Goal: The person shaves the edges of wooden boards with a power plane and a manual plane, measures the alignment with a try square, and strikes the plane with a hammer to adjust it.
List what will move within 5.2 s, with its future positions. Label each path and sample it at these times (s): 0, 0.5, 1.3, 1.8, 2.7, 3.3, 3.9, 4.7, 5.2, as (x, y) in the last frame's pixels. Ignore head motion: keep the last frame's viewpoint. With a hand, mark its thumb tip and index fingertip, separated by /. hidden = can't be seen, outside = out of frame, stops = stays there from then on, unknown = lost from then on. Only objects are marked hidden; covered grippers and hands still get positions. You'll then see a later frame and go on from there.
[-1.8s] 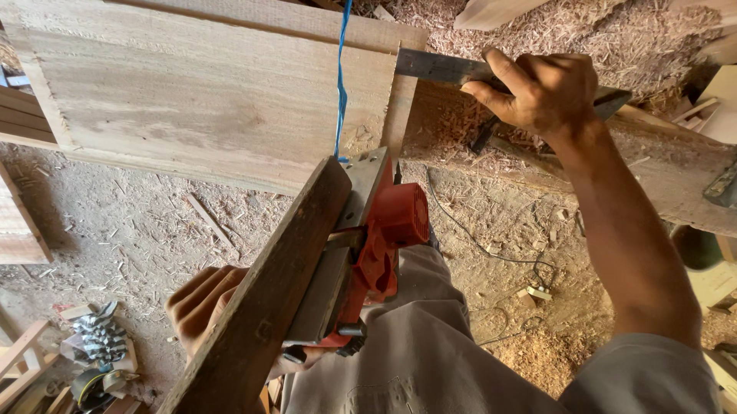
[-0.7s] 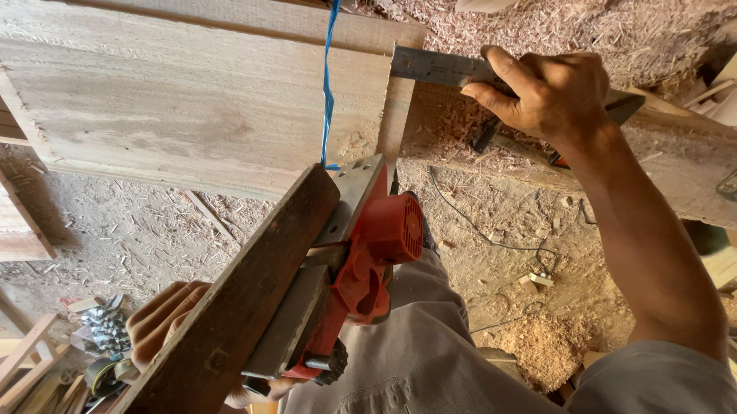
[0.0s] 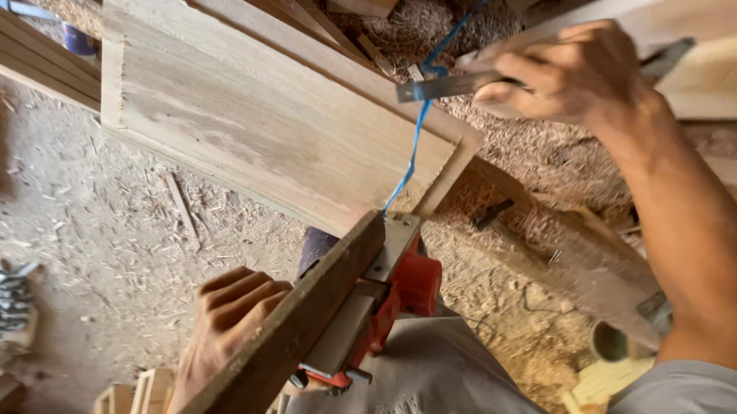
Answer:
red power planer with wooden fence: (351, 305) (347, 297) (354, 295) (358, 291) (389, 334) (391, 340) (388, 338) (389, 326) (392, 329)
steel try square with orange handle: (541, 76) (441, 40) (422, 52) (412, 56) (539, 303) (550, 294) (548, 283) (553, 286) (553, 286)
left hand: (315, 346)/(293, 305) (294, 312)/(286, 299) (294, 318)/(289, 299) (298, 314)/(289, 299) (387, 388)/(349, 346) (381, 383)/(352, 348) (385, 392)/(357, 334) (382, 378)/(351, 329) (390, 394)/(355, 331)
right hand: (492, 99)/(505, 73) (447, 55)/(463, 16) (434, 65)/(461, 35) (428, 48)/(461, 28) (484, 308)/(509, 274) (480, 311)/(510, 270) (477, 296)/(508, 263) (480, 301)/(512, 264) (475, 298)/(512, 265)

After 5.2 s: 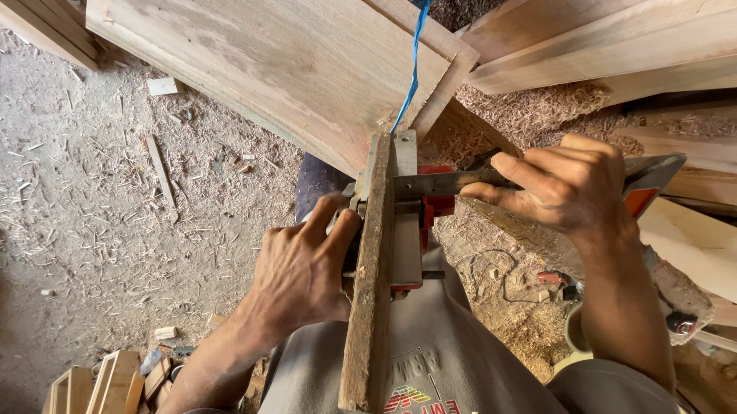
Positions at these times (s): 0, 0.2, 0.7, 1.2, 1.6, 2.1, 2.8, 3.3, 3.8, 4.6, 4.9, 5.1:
red power planer with wooden fence: (388, 227) (388, 227) (389, 227) (391, 226) (389, 224) (397, 223) (369, 190) (351, 181) (351, 178) (356, 176) (358, 193) (374, 237)
steel try square with orange handle: (544, 179) (544, 179) (544, 176) (542, 174) (539, 173) (545, 154) (521, 203) (454, 210) (446, 183) (449, 190) (458, 195) (542, 175)
left hand: (382, 292)/(349, 230) (379, 285)/(350, 228) (375, 279)/(352, 228) (363, 271)/(355, 220) (373, 273)/(354, 222) (389, 246)/(346, 209) (337, 212)/(313, 182) (320, 184)/(302, 163) (303, 187)/(299, 178) (310, 183)/(301, 172) (350, 245)/(305, 197) (364, 276)/(328, 245)
right hand: (469, 198)/(504, 170) (470, 199)/(506, 171) (469, 202)/(502, 169) (470, 196)/(502, 168) (465, 191)/(502, 169) (519, 154)/(531, 157) (541, 177)/(505, 197) (410, 173)/(405, 174) (413, 161)/(400, 167) (414, 158)/(388, 178) (427, 173)/(426, 199) (506, 174)/(496, 162)

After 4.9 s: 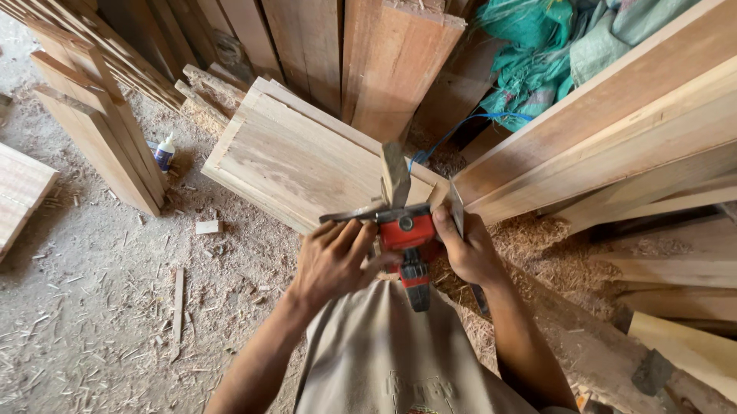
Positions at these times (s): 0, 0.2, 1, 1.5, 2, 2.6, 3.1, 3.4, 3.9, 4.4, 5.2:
red power planer with wooden fence: (403, 225) (412, 253) (420, 263) (419, 261) (422, 260) (429, 260) (423, 259) (421, 261) (422, 263) (430, 263) (435, 263)
steel try square with orange handle: (463, 230) (512, 224) (522, 238) (522, 239) (523, 237) (481, 304) (473, 294) (474, 293) (475, 294) (520, 264) (528, 241)
left hand: (398, 256)/(373, 224) (406, 279)/(382, 259) (392, 291)/(382, 297) (390, 287)/(380, 299) (395, 286)/(386, 291) (415, 286)/(391, 249) (429, 297)/(390, 255) (430, 298)/(392, 252) (435, 300)/(393, 247) (433, 303)/(400, 263) (412, 273)/(398, 276)
right hand: (444, 213)/(443, 239) (490, 219)/(484, 224) (469, 230)/(502, 242) (469, 234)/(505, 247) (476, 231)/(506, 244) (461, 276)/(458, 275) (453, 266)/(438, 249) (452, 264)/(430, 248) (452, 267)/(435, 250) (495, 245)/(502, 259) (469, 238)/(506, 251)

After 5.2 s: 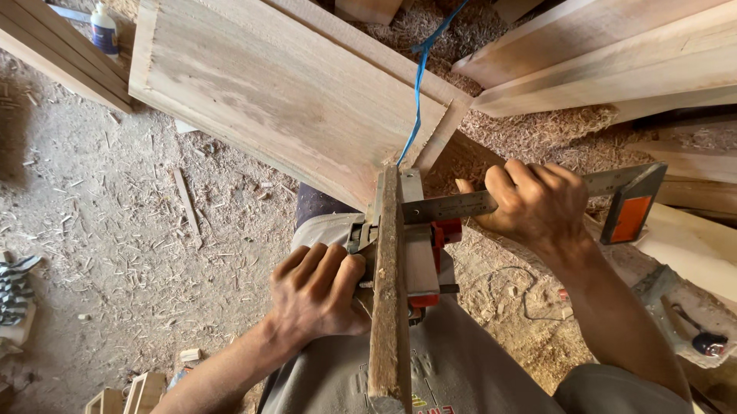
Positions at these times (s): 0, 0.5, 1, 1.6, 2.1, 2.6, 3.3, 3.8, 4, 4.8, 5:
red power planer with wooden fence: (403, 251) (401, 247) (401, 248) (407, 264) (385, 272) (396, 285) (407, 253) stops
steel try square with orange handle: (541, 193) (541, 191) (543, 192) (534, 212) (526, 206) (519, 200) (519, 225) (532, 207) (534, 201) (538, 188) (540, 185)
left hand: (372, 269)/(355, 272) (370, 266)/(354, 268) (384, 271)/(355, 270) (371, 306)/(368, 302) (363, 306)/(356, 292) (373, 328)/(335, 236) (382, 301)/(384, 238) (370, 288)/(382, 234) (365, 293)/(373, 233) (370, 288)/(383, 234) (365, 289)/(382, 233)

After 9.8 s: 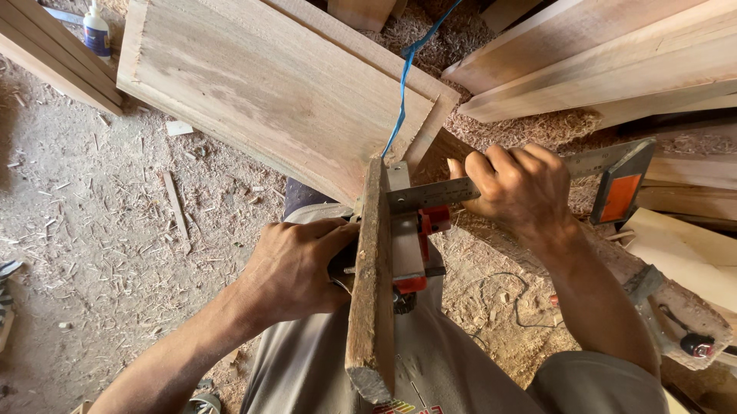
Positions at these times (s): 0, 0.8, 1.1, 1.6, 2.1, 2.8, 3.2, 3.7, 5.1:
red power planer with wooden fence: (389, 239) (390, 239) (390, 239) (392, 237) (386, 252) (356, 244) (351, 248) (356, 241) (373, 259)
steel try square with orange handle: (527, 177) (526, 178) (526, 178) (523, 177) (502, 286) (432, 268) (424, 269) (427, 266) (501, 206)
left hand: (351, 276)/(365, 226) (356, 272)/(366, 225) (355, 274)/(364, 225) (343, 261)/(355, 221) (330, 287)/(330, 282) (331, 269)/(314, 244) (328, 259)/(309, 245) (315, 244)/(312, 236) (348, 307)/(345, 240)
right hand: (455, 164)/(490, 179) (453, 167)/(488, 177) (453, 167)/(488, 176) (452, 165)/(486, 173) (464, 261)/(458, 234) (404, 233)/(397, 240) (391, 241)/(380, 243) (394, 239)/(386, 245) (449, 186)/(478, 200)

